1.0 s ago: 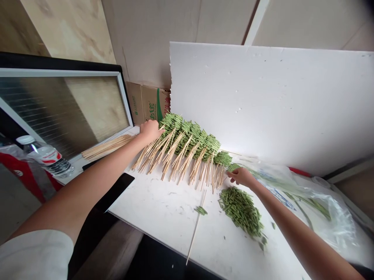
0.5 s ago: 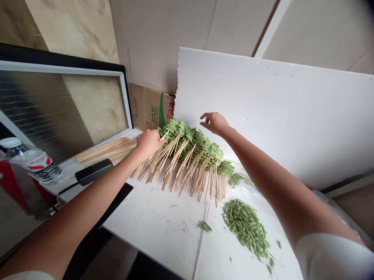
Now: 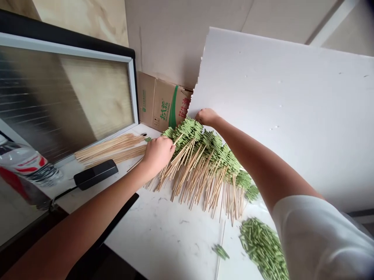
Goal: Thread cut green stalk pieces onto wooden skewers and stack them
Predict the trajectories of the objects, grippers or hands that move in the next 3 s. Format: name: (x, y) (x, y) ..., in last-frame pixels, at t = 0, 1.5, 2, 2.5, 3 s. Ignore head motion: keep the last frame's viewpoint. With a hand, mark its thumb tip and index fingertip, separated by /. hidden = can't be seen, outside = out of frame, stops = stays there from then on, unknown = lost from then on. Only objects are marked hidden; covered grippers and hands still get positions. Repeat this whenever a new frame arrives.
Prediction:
wooden skewer with green stalk pieces: hidden (200, 105) (154, 124) (156, 141) hidden
left hand: (174, 145)/(169, 151) (174, 142)/(169, 145) (169, 130)/(165, 137) (152, 153)/(148, 157) unknown
right hand: (200, 121)/(198, 122) (235, 114)/(231, 109) (167, 144)/(164, 146) (236, 164)/(229, 168) (265, 190)/(265, 199)

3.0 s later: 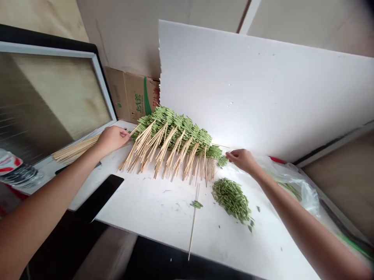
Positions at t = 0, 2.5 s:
right hand: (225, 152)/(227, 160) (230, 164)/(234, 173)

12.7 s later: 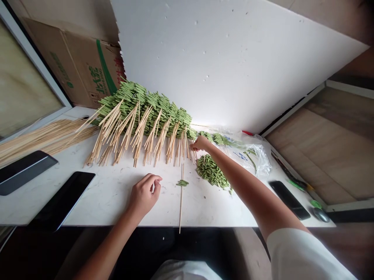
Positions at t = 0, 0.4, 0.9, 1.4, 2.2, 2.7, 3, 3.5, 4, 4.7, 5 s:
wooden skewer with green stalk pieces: hidden (198, 145) (196, 139) (211, 137) hidden hidden hidden hidden hidden hidden hidden
right hand: (190, 147)/(194, 148) (193, 140)/(197, 147) (197, 137)/(198, 145) (208, 135)/(208, 143) (189, 148)/(192, 148) (191, 143)/(192, 146) (192, 144)/(194, 147) (192, 144)/(194, 148) (194, 138)/(198, 144) unknown

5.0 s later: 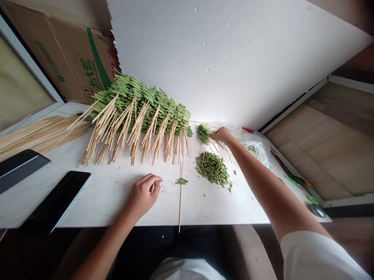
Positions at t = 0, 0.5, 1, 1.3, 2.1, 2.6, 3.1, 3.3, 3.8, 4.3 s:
wooden skewer with green stalk pieces: hidden hidden hidden hidden (201, 134) (194, 141) hidden hidden hidden hidden
right hand: (211, 135)/(214, 139) (199, 134)/(201, 141) (188, 140)/(192, 145) (204, 135)/(208, 137) (201, 137)/(203, 141) (194, 143)/(196, 147) unknown

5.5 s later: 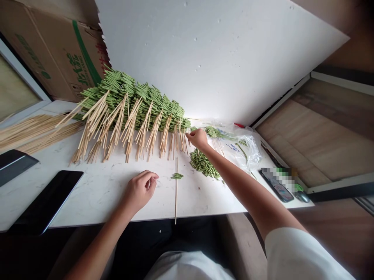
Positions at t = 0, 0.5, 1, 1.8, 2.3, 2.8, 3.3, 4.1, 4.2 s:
wooden skewer with green stalk pieces: hidden hidden hidden hidden hidden hidden (201, 138) (189, 129) (189, 130)
right hand: (187, 134)/(189, 141) (192, 131)/(195, 139) (187, 135)/(192, 141) (187, 135)/(189, 140) (185, 133)/(189, 141) (192, 131)/(193, 137) (203, 141)/(205, 142) (190, 132)/(191, 137) (191, 132)/(191, 137)

